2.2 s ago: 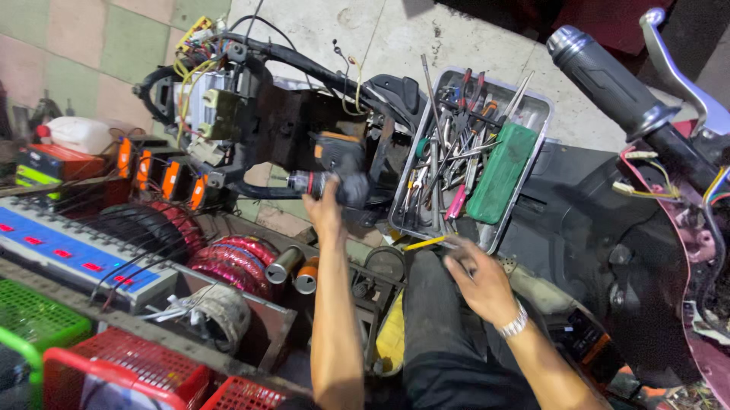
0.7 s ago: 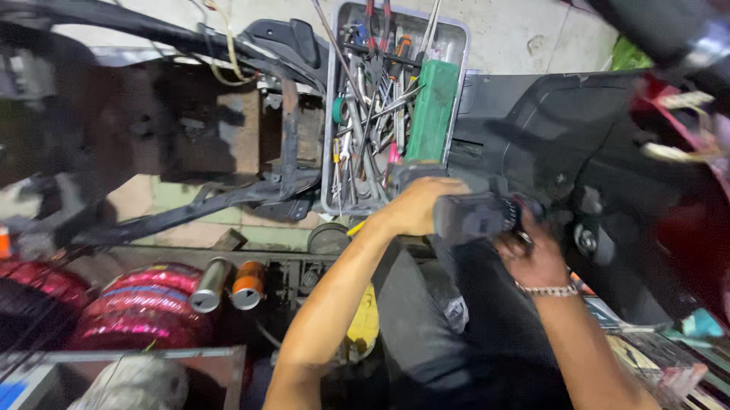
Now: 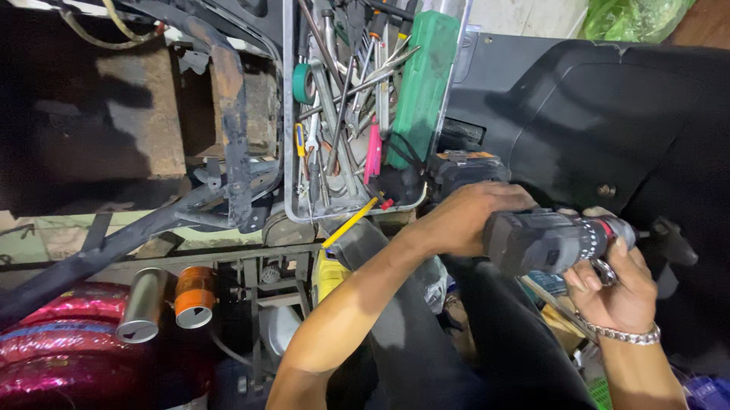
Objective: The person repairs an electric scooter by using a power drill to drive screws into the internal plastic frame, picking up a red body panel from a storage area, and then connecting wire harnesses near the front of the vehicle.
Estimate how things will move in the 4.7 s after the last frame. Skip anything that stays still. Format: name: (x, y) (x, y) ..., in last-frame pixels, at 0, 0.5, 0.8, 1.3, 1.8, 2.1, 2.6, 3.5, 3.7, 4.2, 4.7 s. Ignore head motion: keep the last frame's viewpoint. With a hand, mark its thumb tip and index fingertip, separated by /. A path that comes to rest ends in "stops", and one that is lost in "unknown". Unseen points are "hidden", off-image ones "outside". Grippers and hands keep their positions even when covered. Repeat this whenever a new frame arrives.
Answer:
grey cordless drill: (536, 237) (541, 230) (538, 228) (543, 211) (535, 211) (534, 232) (532, 235) (534, 224) (529, 226) (415, 169) (374, 141)
left hand: (507, 249)/(536, 210) (513, 240)/(540, 203) (508, 242)/(540, 207) (515, 230)/(531, 203) (518, 247)/(520, 216) (514, 253)/(536, 215) (515, 251)/(537, 213) (518, 230)/(550, 200) (514, 234)/(543, 201) (417, 208)/(406, 142) (534, 285)/(524, 260)
right hand: (625, 240)/(592, 224) (631, 230)/(595, 223) (625, 228)/(589, 222) (644, 218)/(593, 225) (627, 215)/(593, 222) (621, 234)/(585, 230) (624, 236)/(586, 232) (628, 243)/(599, 212) (628, 241)/(597, 216) (517, 272)/(501, 261) (616, 350)/(600, 300)

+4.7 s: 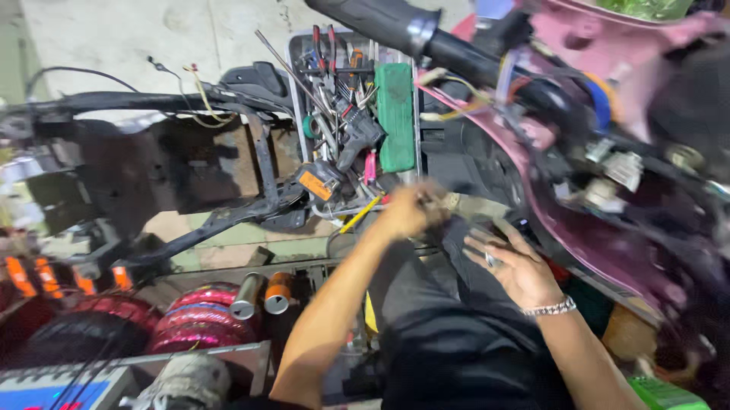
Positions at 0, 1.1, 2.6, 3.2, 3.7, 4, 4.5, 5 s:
left hand: (439, 216)/(437, 202) (511, 209)/(507, 189) (520, 200)/(514, 186) (513, 197)/(511, 182) (506, 191)/(506, 183) (508, 193)/(512, 184) (495, 190)/(501, 185) (504, 193)/(506, 183)
right hand: (494, 250)/(490, 220) (539, 255)/(572, 265) (668, 270)/(677, 267) (625, 281)/(628, 275) (616, 286)/(618, 278) (608, 287)/(609, 278) (599, 283)/(597, 271) (593, 281)/(590, 267)

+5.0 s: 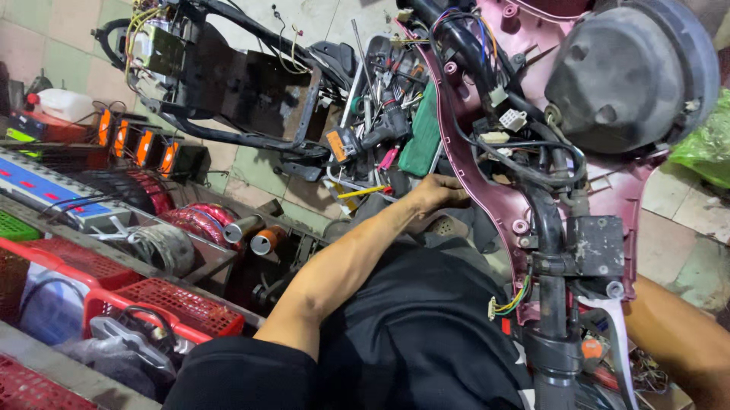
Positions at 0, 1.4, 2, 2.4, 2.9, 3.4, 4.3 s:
black plastic bag hook: hidden (519, 263) (660, 157) (725, 5) outside hidden hidden
left hand: (466, 193)/(473, 189) (537, 267)/(528, 256) (678, 157)/(670, 152) outside outside outside/(470, 5) outside
right hand: (502, 289)/(508, 282) (609, 283)/(597, 262) outside outside outside outside outside/(445, 4)

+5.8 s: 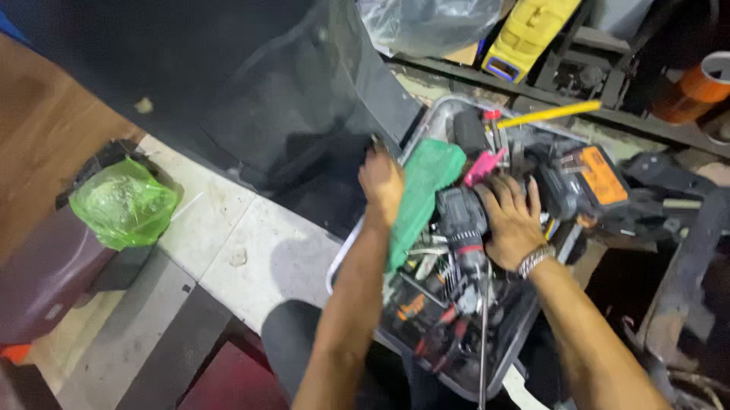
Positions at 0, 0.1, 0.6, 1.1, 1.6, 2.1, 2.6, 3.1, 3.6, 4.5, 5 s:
grey cordless drill: (502, 199) (502, 199) (502, 199) (502, 199) (502, 199) (502, 199) (502, 199) (477, 213) (477, 204) (530, 118) (533, 124)
black plastic bag hook: hidden hidden (421, 216) (427, 231) (424, 243) (425, 240) (430, 218) (401, 223) (374, 226) (357, 41) (369, 37)
left hand: (392, 159)/(379, 142) (389, 155)/(378, 140) (420, 213)/(415, 202) (418, 234)/(425, 221) (417, 233)/(428, 231) (419, 230)/(422, 233) (434, 242)/(428, 223) (417, 229)/(414, 213) (389, 234)/(387, 233) (366, 79)/(343, 54) (374, 71)/(348, 46)
right hand: (491, 237)/(480, 183) (491, 236)/(479, 183) (432, 226)/(430, 204) (438, 241)/(440, 224) (435, 254)/(433, 240) (435, 243)/(437, 237) (445, 231)/(444, 222) (497, 205)/(504, 193) (507, 207)/(495, 188) (478, 171)/(468, 155) (482, 171)/(475, 161)

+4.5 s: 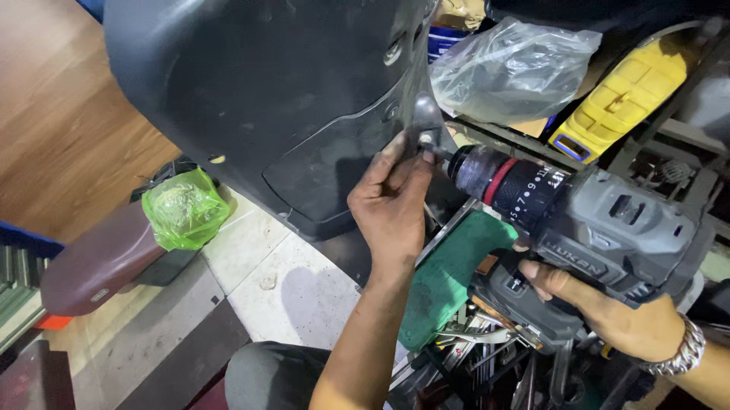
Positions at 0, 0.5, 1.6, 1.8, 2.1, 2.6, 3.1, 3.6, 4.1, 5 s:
grey cordless drill: (605, 233) (607, 241) (611, 199) (591, 179) (589, 174) (579, 162) (586, 165) (591, 167) (564, 178) (558, 168)
black plastic bag hook: (425, 123) (438, 125) (442, 78) (432, 55) (432, 51) (429, 35) (426, 39) (428, 39) (431, 36) (419, 45)
left hand: (428, 159)/(409, 132) (437, 155)/(416, 130) (421, 112)/(415, 95) (406, 85)/(420, 62) (413, 79)/(422, 55) (405, 68)/(424, 46) (401, 69)/(423, 42) (401, 71)/(420, 39) (407, 68)/(433, 38) (395, 71)/(425, 41)
right hand: (533, 273)/(524, 252) (537, 274)/(531, 260) (538, 240)/(527, 225) (518, 220)/(509, 205) (512, 214)/(505, 191) (505, 200)/(502, 191) (506, 196)/(505, 186) (509, 196)/(510, 191) (520, 166)/(521, 155) (524, 180)/(522, 165)

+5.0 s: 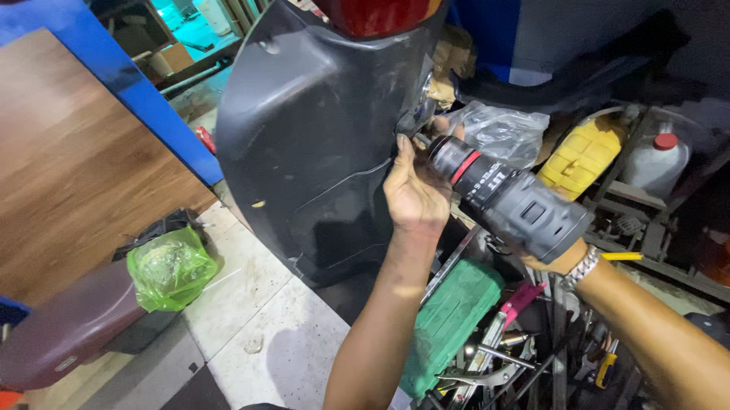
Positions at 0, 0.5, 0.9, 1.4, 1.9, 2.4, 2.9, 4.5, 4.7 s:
grey cordless drill: (527, 214) (528, 205) (556, 217) (651, 299) (568, 326) (564, 347) (618, 391) (590, 342) (590, 342)
left hand: (397, 138)/(419, 119) (401, 137)/(423, 115) (399, 129)/(438, 107) (372, 242)/(388, 232) (348, 376)/(350, 367) (311, 272)/(299, 283) outside outside (427, 394)/(449, 397)
right hand: (501, 225)/(499, 213) (502, 223)/(496, 205) (531, 255)/(528, 225) (596, 340)/(587, 337) (535, 357)/(542, 353) (536, 383)/(534, 368) (571, 404)/(584, 372) outside outside

